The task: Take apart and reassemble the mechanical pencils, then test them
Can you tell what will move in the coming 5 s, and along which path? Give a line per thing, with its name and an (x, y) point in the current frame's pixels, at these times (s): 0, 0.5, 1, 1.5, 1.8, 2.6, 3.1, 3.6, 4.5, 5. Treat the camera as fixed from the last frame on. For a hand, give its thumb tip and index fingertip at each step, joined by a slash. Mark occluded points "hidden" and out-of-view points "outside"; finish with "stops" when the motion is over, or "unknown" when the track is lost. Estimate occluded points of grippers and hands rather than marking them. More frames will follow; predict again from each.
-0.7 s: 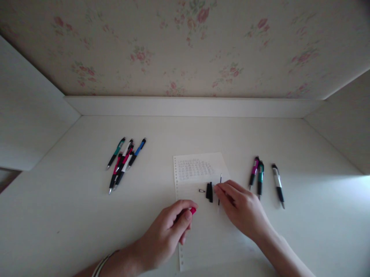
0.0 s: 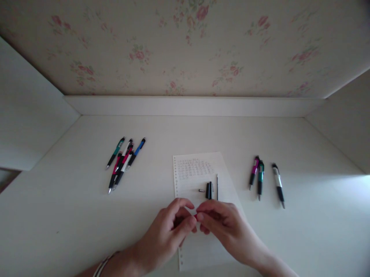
pink pen barrel: (192, 218) (191, 211) (188, 200) (188, 194) (180, 196) (180, 196) (180, 196) (178, 195) (189, 205) (192, 210)
left hand: (197, 216)/(196, 212) (189, 221)/(196, 207) (186, 216)/(195, 203) (192, 216)/(196, 198) (200, 239)/(190, 251) (199, 236)/(189, 248) (199, 236)/(189, 249) (180, 207)/(176, 220) (184, 211)/(185, 205) (187, 216)/(188, 211)
right hand: (197, 216)/(192, 219) (203, 202)/(202, 210) (219, 187)/(217, 185) (225, 188)/(220, 188) (235, 181)/(233, 184) (230, 180)/(227, 183) (231, 181)/(227, 183) (233, 187)/(226, 183) (222, 188)/(220, 189) (213, 206)/(210, 208)

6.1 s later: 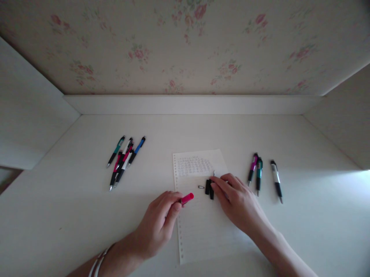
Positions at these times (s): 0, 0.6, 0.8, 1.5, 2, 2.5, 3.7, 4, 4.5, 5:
pink pen barrel: (186, 200) (192, 204) (191, 201) (194, 204) (195, 205) (195, 205) (190, 212) (188, 208) (188, 208) (191, 211)
thin ink refill: (214, 176) (222, 184) (221, 183) (225, 189) (214, 196) (213, 199) (202, 204) (199, 196) (199, 197) (203, 201)
left hand: (179, 204)/(185, 201) (183, 210)/(188, 204) (182, 207)/(187, 203) (187, 212)/(190, 209) (188, 211)/(191, 208) (188, 212)/(191, 210) (188, 218)/(192, 214) (186, 215)/(193, 208) (185, 215)/(191, 208) (189, 217)/(195, 214)
right hand: (215, 184)/(210, 178) (225, 186)/(227, 194) (226, 184)/(225, 189) (235, 186)/(233, 185) (220, 194)/(217, 196) (216, 197)/(211, 201) (203, 209)/(200, 216) (218, 183)/(214, 179) (216, 185)/(211, 183) (220, 189)/(219, 186)

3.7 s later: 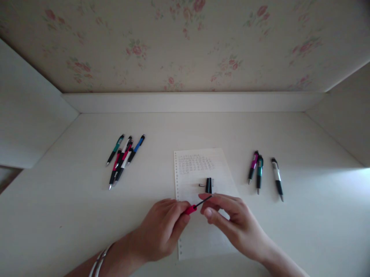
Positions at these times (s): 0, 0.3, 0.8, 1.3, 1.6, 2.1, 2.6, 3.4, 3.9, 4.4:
thin ink refill: (202, 202) (199, 195) (199, 195) (202, 200) (203, 201) (204, 202) (204, 203) (202, 198) stops
narrow black pen tube: (210, 186) (210, 186) (210, 186) (210, 186) (210, 186) (210, 186) (210, 186) (210, 186) (214, 190) (217, 201)
right hand: (203, 208)/(200, 214) (218, 181)/(214, 177) (216, 183)/(211, 181) (220, 188)/(220, 185) (221, 189)/(220, 187) (219, 193)/(218, 187) (214, 195)/(213, 184) (217, 188)/(210, 178) (212, 188)/(210, 181) (220, 187)/(217, 185)

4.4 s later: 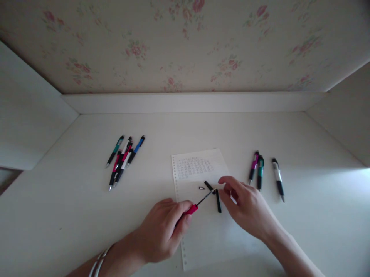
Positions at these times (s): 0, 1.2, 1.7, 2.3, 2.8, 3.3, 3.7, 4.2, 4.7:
pink pen barrel: (191, 210) (192, 210) (193, 212) (189, 212) (187, 212) (183, 215) (185, 215) (181, 219) (185, 219)
narrow black pen tube: (218, 202) (221, 187) (213, 197) (205, 203) (204, 203) (199, 210) (198, 211) (198, 215) (199, 215)
left hand: (189, 218)/(195, 211) (190, 218)/(196, 211) (191, 220)/(197, 211) (189, 217)/(194, 213) (189, 217)/(192, 216) (192, 220)/(191, 214) (190, 220)/(192, 217) stops
right hand: (221, 188)/(218, 186) (230, 184)/(225, 182) (223, 196)/(216, 194) (208, 205)/(205, 192) (205, 206)/(200, 202) (197, 212)/(197, 212) (195, 214)/(194, 214) (193, 220)/(190, 217) (193, 218)/(196, 220)

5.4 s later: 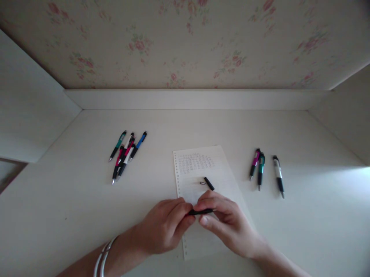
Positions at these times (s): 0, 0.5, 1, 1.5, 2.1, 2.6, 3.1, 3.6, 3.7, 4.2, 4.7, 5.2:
pink pen barrel: (187, 214) (187, 210) (185, 213) (188, 211) (188, 212) (186, 214) (179, 209) (173, 205) (173, 205) (175, 206) (175, 208) (175, 210)
narrow black pen tube: (201, 212) (201, 207) (200, 208) (201, 209) (200, 211) (200, 211) (192, 202) (186, 196) (188, 195) (189, 197) (192, 198) (193, 199)
black rubber grip sleeve: (209, 184) (209, 184) (209, 184) (209, 184) (209, 184) (209, 184) (209, 184) (209, 183) (210, 182) (216, 181) (211, 189) (213, 185)
left hand: (193, 219)/(195, 216) (192, 214)/(194, 212) (196, 215)/(194, 210) (191, 215)/(195, 212) (192, 215)/(194, 217) (193, 219)/(194, 215) (191, 214)/(191, 203) (187, 205)/(186, 198) (182, 201)/(186, 205) (188, 207)/(189, 201) (187, 206)/(189, 205) (187, 206)/(188, 205)
right hand: (199, 220)/(193, 211) (199, 208)/(192, 210) (196, 209)/(196, 217) (195, 215)/(190, 202) (196, 215)/(190, 209) (195, 214)/(192, 213) (206, 201)/(203, 195) (210, 188)/(204, 178) (213, 185)/(205, 178) (219, 183)/(215, 176) (212, 188)/(211, 186) (217, 184)/(217, 178)

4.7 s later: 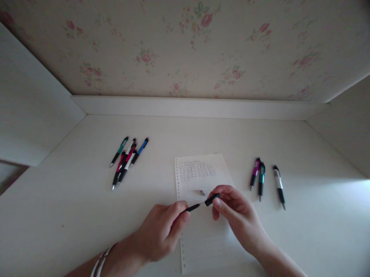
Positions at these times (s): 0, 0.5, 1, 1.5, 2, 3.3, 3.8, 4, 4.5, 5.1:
pink pen barrel: (175, 217) (175, 219) (175, 221) hidden hidden (186, 219) (179, 222) (186, 214) (182, 213) (182, 210)
black rubber grip sleeve: (212, 199) (213, 195) (213, 196) (213, 198) (214, 198) (205, 213) (202, 218) (205, 211) (202, 206) (201, 202)
silver cone pen tip: (202, 192) (202, 192) (202, 192) (202, 192) (202, 192) (202, 192) (202, 192) (202, 192) (209, 194) (218, 196)
left hand: (187, 215)/(190, 215) (188, 216)/(189, 215) (189, 216)/(190, 213) (187, 214)/(189, 221) (186, 213)/(189, 218) (184, 221)/(191, 221) (186, 232)/(185, 220) (190, 220)/(194, 215) (187, 214)/(191, 212) (188, 211)/(191, 211)
right hand: (213, 197)/(212, 195) (218, 194)/(217, 187) (219, 194)/(217, 190) (219, 197)/(217, 194) (220, 199)/(219, 195) (197, 220)/(191, 218) (193, 228)/(188, 220) (199, 221)/(194, 209) (207, 201)/(197, 198) (219, 198)/(219, 185)

